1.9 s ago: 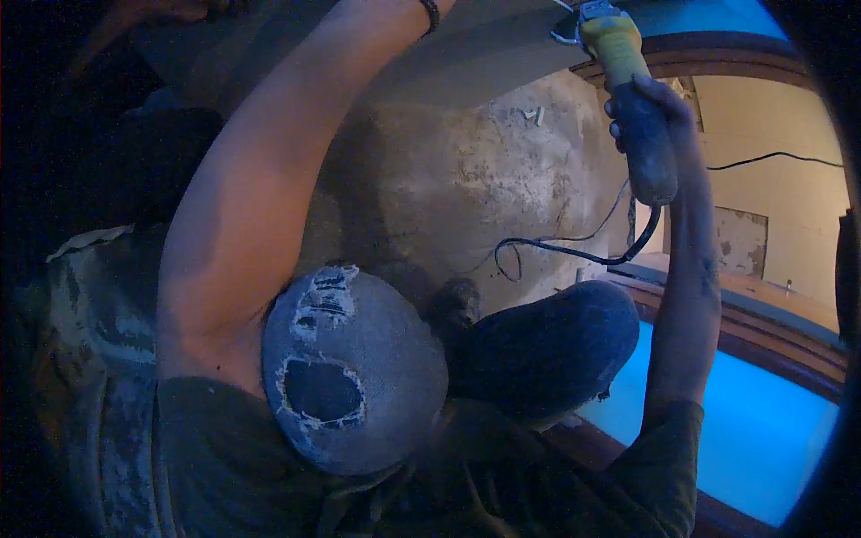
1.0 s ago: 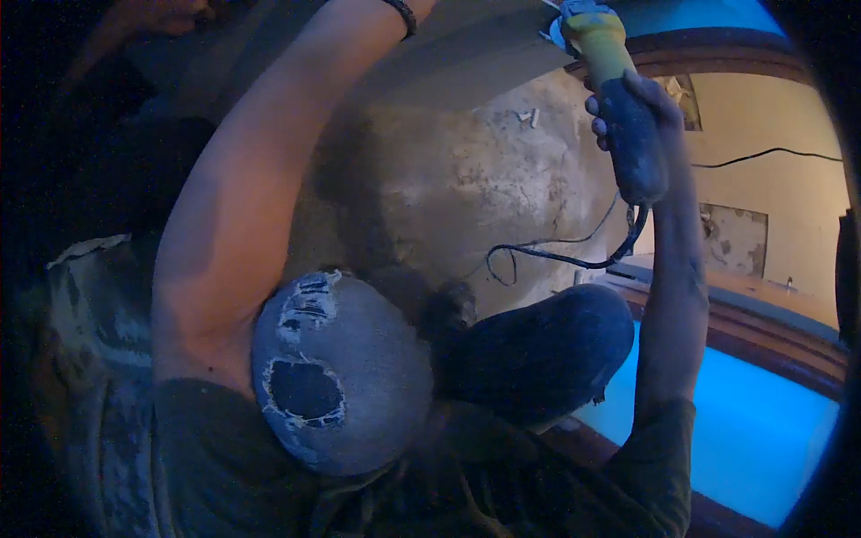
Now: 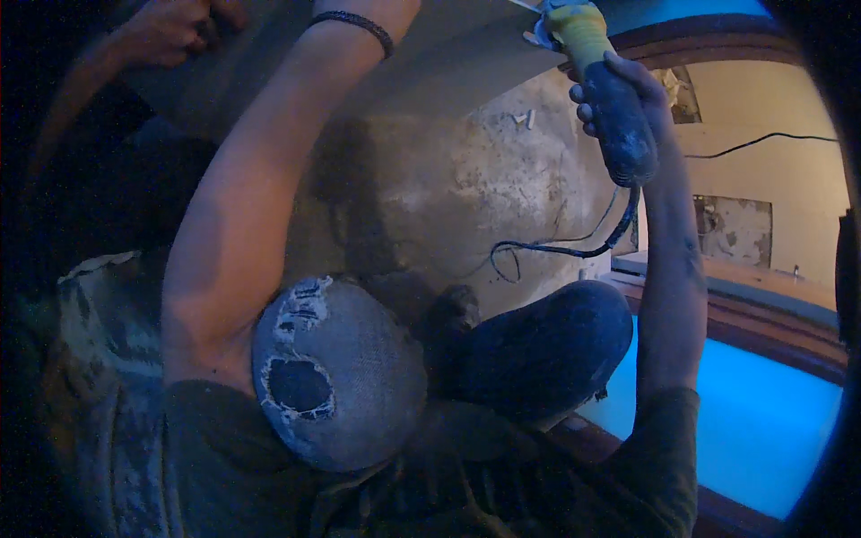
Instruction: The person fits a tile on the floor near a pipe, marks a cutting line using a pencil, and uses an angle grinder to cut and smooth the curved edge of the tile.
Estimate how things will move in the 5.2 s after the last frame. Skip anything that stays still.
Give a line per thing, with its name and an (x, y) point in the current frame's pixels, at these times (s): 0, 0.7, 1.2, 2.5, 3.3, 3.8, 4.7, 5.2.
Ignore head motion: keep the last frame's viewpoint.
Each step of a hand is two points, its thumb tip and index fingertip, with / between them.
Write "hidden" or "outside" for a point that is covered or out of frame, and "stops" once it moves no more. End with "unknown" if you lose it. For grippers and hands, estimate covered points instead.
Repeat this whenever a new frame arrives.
yellow and black angle grinder: (601, 73) (689, 122) (662, 87) (686, 104) (512, 78) (520, 76) stops
large white notched tile: (408, 67) (401, 72) (415, 51) (551, 52) (450, 89) (418, 117) (741, 162) (794, 168)
left hand: outside outside outside (692, 102)/(664, 61) (406, 2)/outside (358, 29)/(326, 15) unknown
right hand: (613, 55)/(577, 72) (730, 134)/(701, 119) (687, 93)/(650, 75) (672, 126)/(667, 107) (501, 112)/(520, 100) (514, 163)/(519, 161) (692, 178)/(664, 174) (772, 215)/(759, 200)

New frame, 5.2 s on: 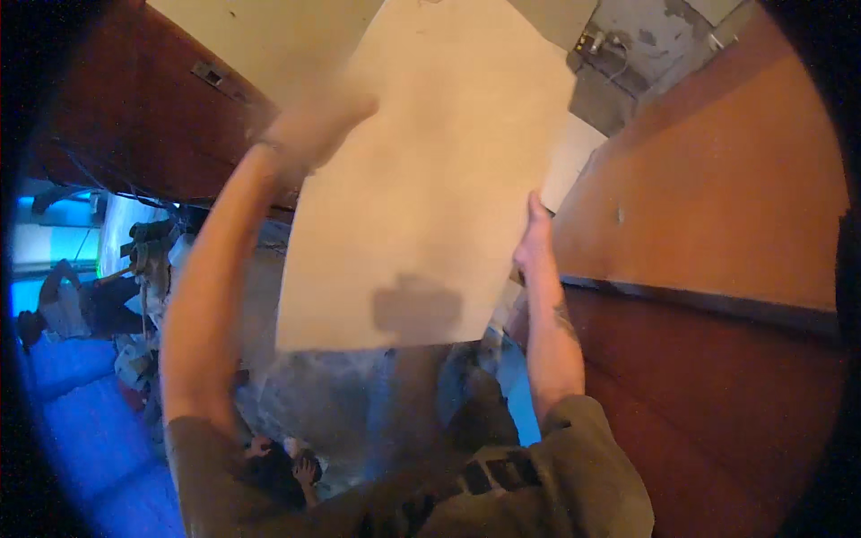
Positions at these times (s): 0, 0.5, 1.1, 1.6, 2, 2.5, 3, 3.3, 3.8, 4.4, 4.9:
large white notched tile: (424, 182) (482, 116) (474, 154) (443, 175) (435, 180) (431, 184) (430, 189) stops
left hand: (375, 102)/(371, 100) (410, 121)/(410, 133) (436, 177)/(439, 187) (433, 212)/(432, 214) (434, 219)/(432, 213) (422, 210)/(427, 211) (418, 212)/(421, 214) (418, 220)/(422, 223) (418, 226)/(421, 224) stops
right hand: (535, 191)/(508, 188) (562, 130)/(555, 134) (515, 119)/(523, 129) (464, 140)/(475, 147) (458, 145)/(471, 151) (454, 147)/(464, 154) stops

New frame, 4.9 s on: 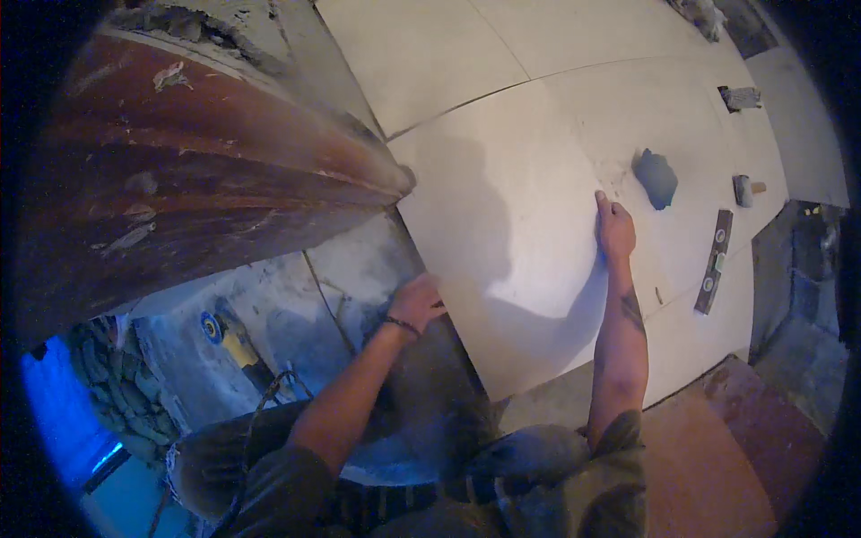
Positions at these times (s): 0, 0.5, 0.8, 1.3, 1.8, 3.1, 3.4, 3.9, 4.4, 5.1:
left hand: (435, 290)/(439, 275) (451, 294)/(456, 276) (448, 287)/(452, 277) (441, 302)/(441, 281) (443, 296)/(446, 280) (430, 285)/(440, 277) (427, 285)/(439, 276) (418, 281)/(430, 274) (447, 287)/(448, 273) (443, 291)/(441, 272)

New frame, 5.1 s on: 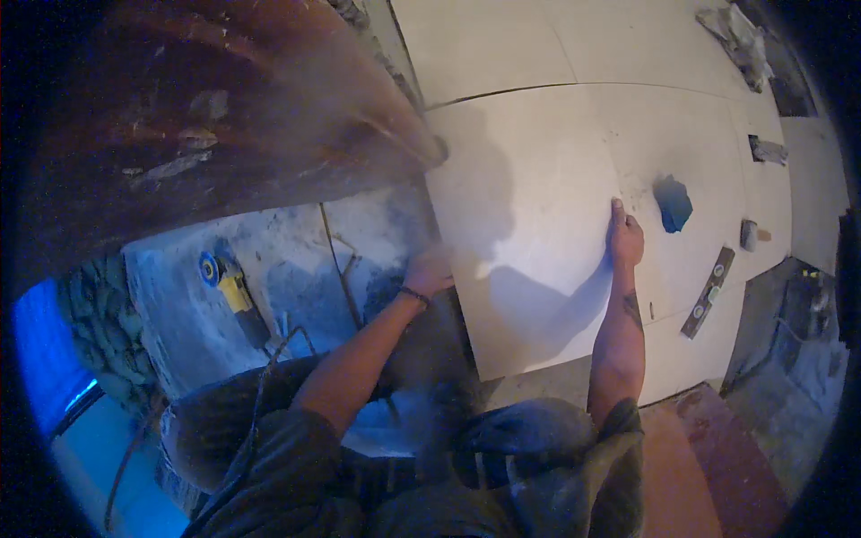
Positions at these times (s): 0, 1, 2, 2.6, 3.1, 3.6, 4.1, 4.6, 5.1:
left hand: (450, 264)/(450, 246) (444, 256)/(454, 253) (448, 263)/(453, 262) (446, 263)/(450, 262) (445, 258)/(449, 260) (435, 253)/(449, 257) (451, 249)/(454, 248) (444, 250)/(452, 245) (462, 273)/(463, 252)

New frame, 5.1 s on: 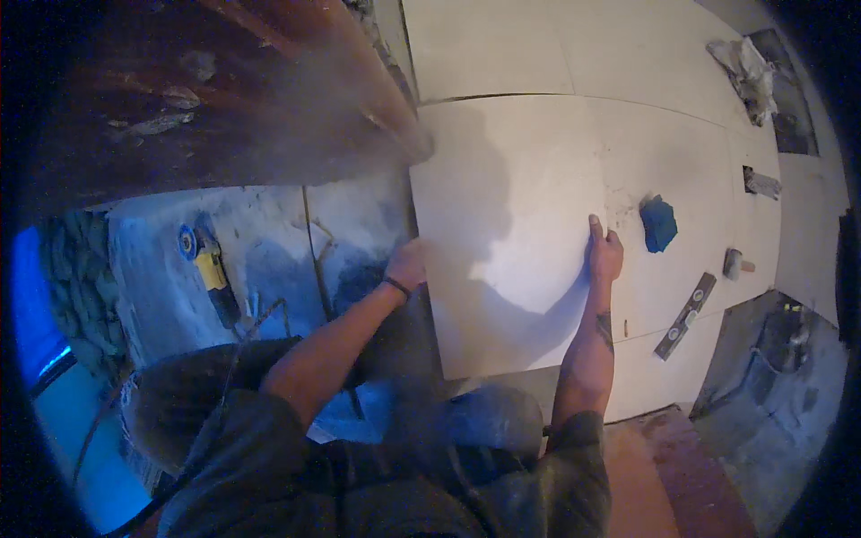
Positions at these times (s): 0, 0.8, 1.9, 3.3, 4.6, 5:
left hand: (431, 271)/(433, 250) (432, 275)/(435, 259) (415, 251)/(421, 247) (411, 255)/(427, 247) (413, 249)/(427, 241) (417, 250)/(431, 238)

